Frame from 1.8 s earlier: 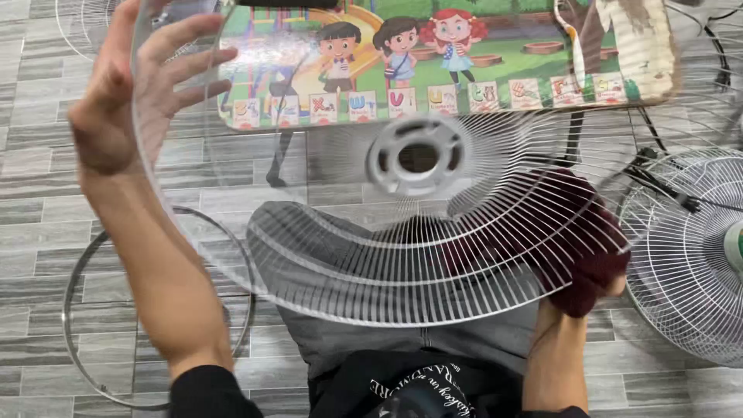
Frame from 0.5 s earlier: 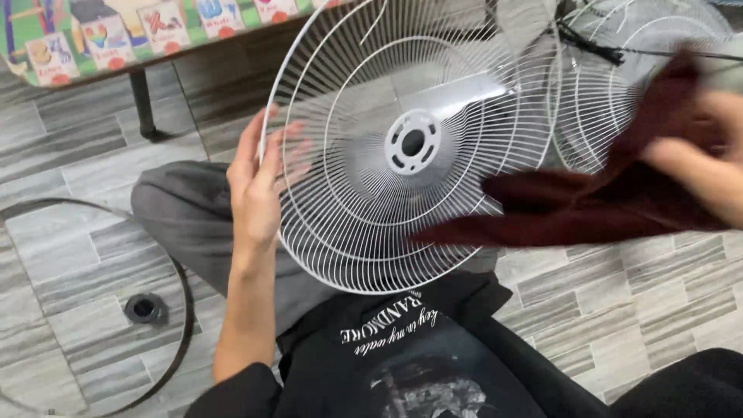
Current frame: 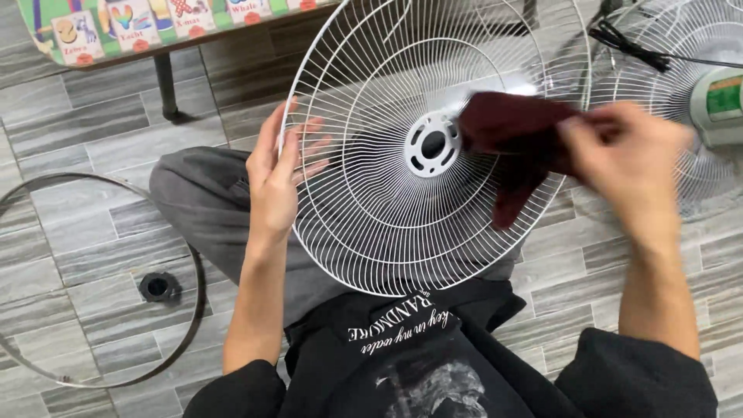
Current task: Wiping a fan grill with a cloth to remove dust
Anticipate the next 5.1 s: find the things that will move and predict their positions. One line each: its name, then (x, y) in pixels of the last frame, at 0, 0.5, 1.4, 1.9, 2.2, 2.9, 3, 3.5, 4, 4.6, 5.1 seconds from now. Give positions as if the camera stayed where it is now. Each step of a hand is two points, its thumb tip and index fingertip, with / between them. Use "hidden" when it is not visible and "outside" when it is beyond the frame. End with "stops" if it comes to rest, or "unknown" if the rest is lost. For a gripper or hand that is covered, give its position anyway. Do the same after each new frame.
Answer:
white wire fan grill: (434, 143) (452, 138) (451, 130) (443, 141) (440, 131) (453, 132) (455, 131) (458, 129) (458, 126) (462, 121) (457, 119)
dark maroon cloth: (522, 137) (497, 169) (488, 162) (535, 163) (524, 154) (485, 163) (475, 155) (476, 159) (465, 165) (489, 159) (479, 159)
left hand: (295, 136)/(292, 100) (302, 133)/(301, 102) (309, 146)/(303, 110) (297, 152)/(292, 122) (297, 146)/(289, 113) (304, 149)/(299, 112) (299, 152)/(295, 115) (305, 148)/(302, 112) (308, 147)/(304, 110) (324, 167)/(315, 124) (330, 167)/(321, 123)
right hand: (580, 121)/(593, 115) (414, 195)/(433, 185) (421, 180)/(431, 183) (578, 161)/(565, 142) (544, 179)/(575, 167) (408, 208)/(423, 193) (386, 184)/(412, 179) (374, 205)/(393, 168) (378, 215)/(386, 201) (414, 179)/(420, 168) (404, 183)/(406, 177)

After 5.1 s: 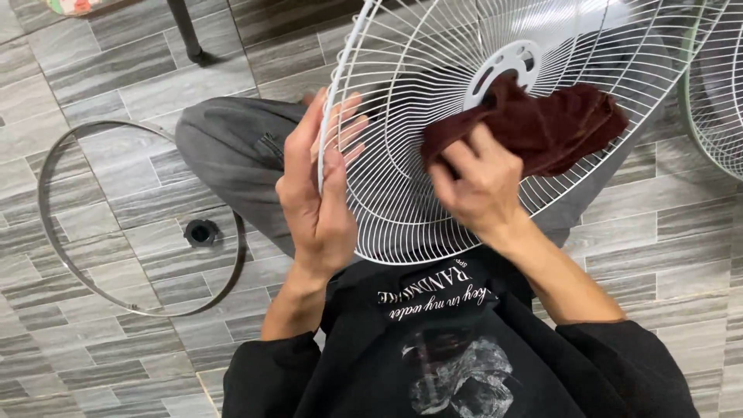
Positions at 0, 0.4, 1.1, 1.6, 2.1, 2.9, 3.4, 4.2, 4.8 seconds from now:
white wire fan grill: (499, 87) (504, 92) (505, 93) (511, 92) (507, 90) (513, 93) (506, 93) (499, 92) (497, 91)
dark maroon cloth: (528, 128) (505, 142) (536, 138) (510, 141) (523, 138) (509, 149) (528, 141) (520, 143) (519, 140)
left hand: (331, 149)/(322, 91) (328, 148)/(321, 90) (339, 159)/(322, 103) (340, 164)/(323, 106) (343, 165)/(325, 110) (338, 160)/(321, 104) (337, 165)/(319, 108) stops
right hand: (432, 154)/(434, 147) (413, 166)/(415, 156) (460, 136)/(458, 121) (413, 153)/(414, 135) (433, 142)/(431, 130) (412, 165)/(414, 150) (461, 138)/(471, 124) (444, 149)/(447, 128) (456, 150)/(461, 130)

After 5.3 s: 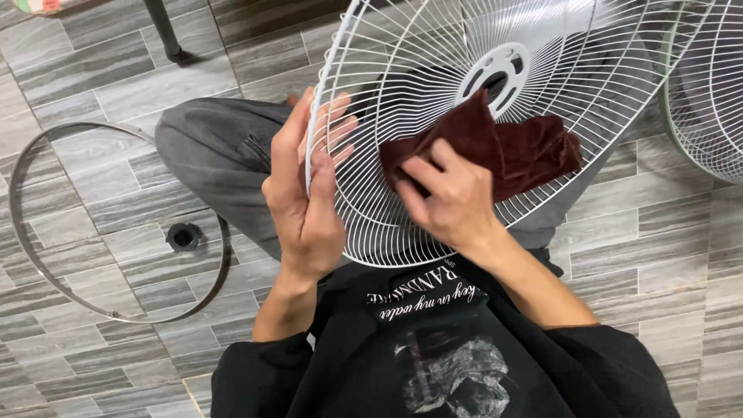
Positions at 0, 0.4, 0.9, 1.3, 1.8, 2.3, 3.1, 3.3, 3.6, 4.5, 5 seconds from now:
white wire fan grill: (490, 88) (492, 89) (489, 84) (486, 82) (483, 97) (506, 82) (477, 86) (474, 88) (478, 90) (480, 94) (471, 89)
dark maroon cloth: (488, 149) (512, 142) (511, 139) (493, 141) (502, 153) (499, 150) (502, 142) (516, 137) (508, 143) (490, 159) (508, 144)
left hand: (328, 156)/(309, 95) (332, 154)/(311, 94) (328, 152)/(308, 93) (329, 152)/(308, 90) (311, 168)/(294, 107) (321, 149)/(302, 85) (319, 149)/(299, 88) (317, 145)/(296, 86) (319, 149)/(300, 86) (323, 145)/(304, 84) (319, 135)/(298, 77)
right hand: (407, 175)/(402, 155) (436, 152)/(437, 136) (438, 158)/(437, 137) (417, 163)/(411, 146) (434, 157)/(435, 144) (410, 181)/(405, 165) (422, 160)/(426, 148) (448, 144)/(453, 128) (430, 152)/(436, 138) (399, 187)/(403, 173) (427, 152)/(433, 143)

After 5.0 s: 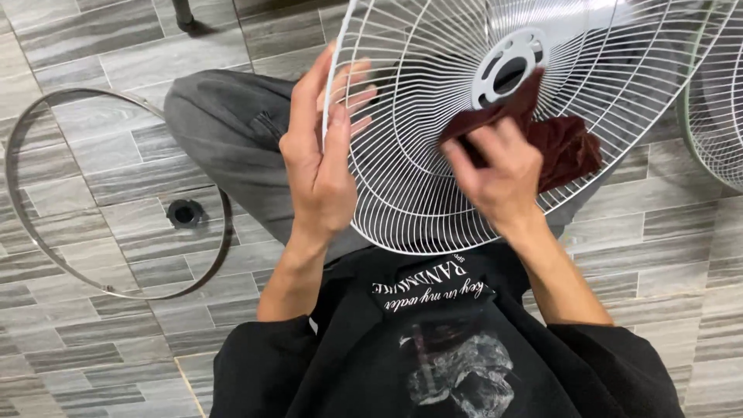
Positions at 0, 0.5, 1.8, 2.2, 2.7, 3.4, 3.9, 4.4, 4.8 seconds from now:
dark maroon cloth: (528, 139) (527, 138) (520, 147) (538, 136) (541, 137) (544, 128) (523, 143) (517, 145) (531, 141)
right hand: (444, 143)/(451, 134) (445, 147)/(449, 135) (429, 158)/(435, 155) (461, 140)/(468, 131) (463, 138)/(471, 131) (473, 128)/(478, 123) (463, 163)/(442, 156) (459, 179)/(432, 164) (481, 164)/(458, 154)

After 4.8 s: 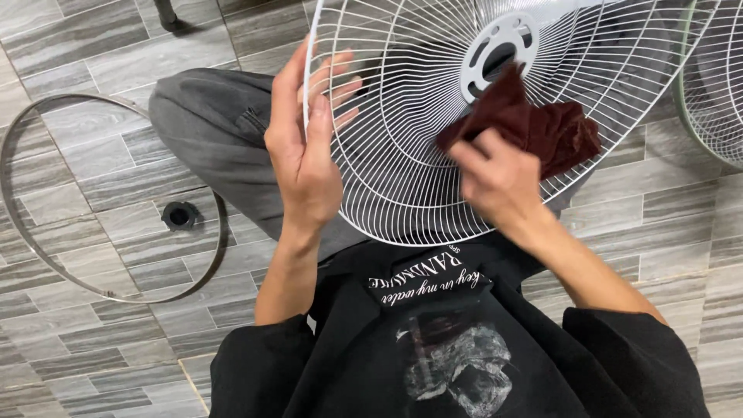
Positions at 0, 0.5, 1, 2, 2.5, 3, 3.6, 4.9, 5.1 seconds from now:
white wire fan grill: (497, 65) (503, 69) (495, 65) (509, 67) (512, 72) (513, 77) (523, 74) (512, 78) (508, 79)
dark maroon cloth: (522, 128) (522, 128) (515, 131) (537, 120) (535, 132) (543, 134) stops
left hand: (325, 99)/(308, 40) (331, 103)/(313, 38) (328, 102)/(308, 35) (332, 99)/(317, 35) (328, 100)/(317, 39) (328, 109)/(319, 48) (332, 118)/(322, 56) (319, 121)/(308, 69) (320, 122)/(308, 71)
right hand: (473, 154)/(449, 144) (476, 155)/(451, 142) (466, 164)/(440, 147) (493, 128)/(477, 124) (477, 153)/(475, 139) (475, 136)/(479, 152) (487, 119)/(487, 148) (485, 124)/(483, 145) (472, 137)/(471, 153)

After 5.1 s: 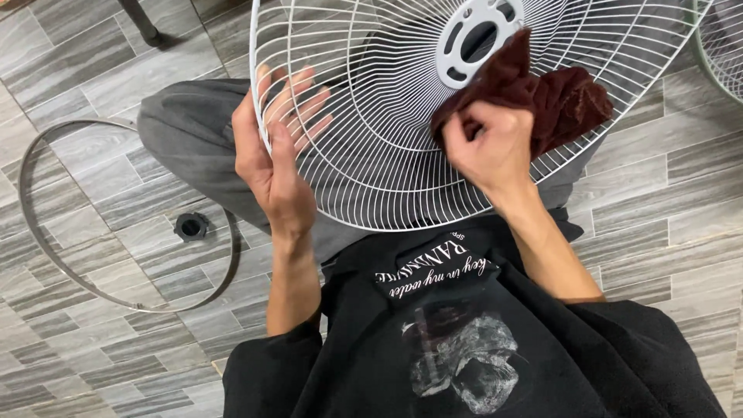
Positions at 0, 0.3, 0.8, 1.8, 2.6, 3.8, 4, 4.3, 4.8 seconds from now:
white wire fan grill: (471, 49) (469, 47) (476, 46) (480, 48) (480, 51) (488, 37) (490, 45) (483, 40) (486, 46)
dark maroon cloth: (528, 99) (517, 112) (532, 90) (532, 95) (533, 107) (530, 109) (535, 102) (525, 114) (533, 106)
right hand: (454, 115)/(456, 132) (443, 147)/(446, 150) (470, 90)/(466, 107) (470, 95)/(472, 118) (469, 106)/(471, 117) (467, 137)/(475, 151) (480, 107)/(484, 117) (452, 154)/(457, 160) (462, 133)/(460, 143)

